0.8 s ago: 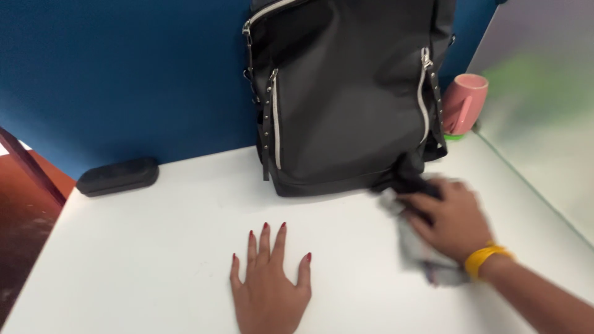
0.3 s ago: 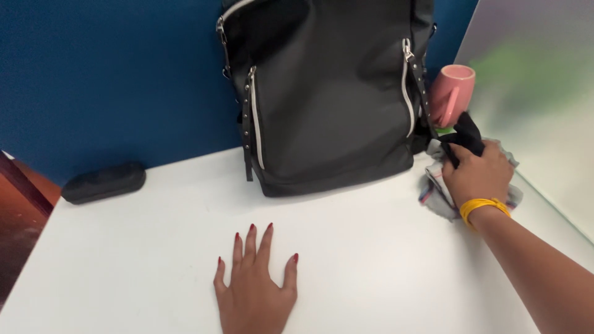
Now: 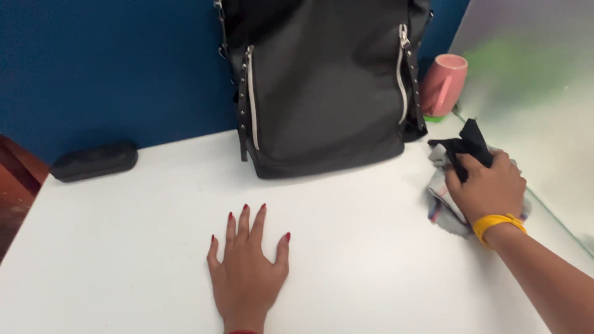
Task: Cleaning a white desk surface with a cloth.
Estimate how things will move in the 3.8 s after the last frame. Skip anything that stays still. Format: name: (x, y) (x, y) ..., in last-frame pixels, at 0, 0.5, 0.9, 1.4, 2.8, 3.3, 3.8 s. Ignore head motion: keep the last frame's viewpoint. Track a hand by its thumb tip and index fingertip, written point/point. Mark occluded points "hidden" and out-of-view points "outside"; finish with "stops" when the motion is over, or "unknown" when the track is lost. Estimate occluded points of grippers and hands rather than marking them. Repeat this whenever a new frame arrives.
grey and black cloth: (471, 181) (394, 230) (394, 266) (395, 240) (377, 222) (358, 236) (399, 281)
left hand: (282, 241)/(258, 208) (284, 247)/(260, 216) (287, 245)/(263, 216) (284, 245)/(260, 212) (286, 247)/(262, 213) (287, 244)/(263, 214) (279, 250)/(256, 221)
right hand: (449, 172)/(458, 158) (379, 217)/(381, 199) (386, 241)/(391, 221) (375, 226)/(382, 208) (359, 226)/(343, 193) (320, 242)/(326, 198) (372, 293)/(368, 247)

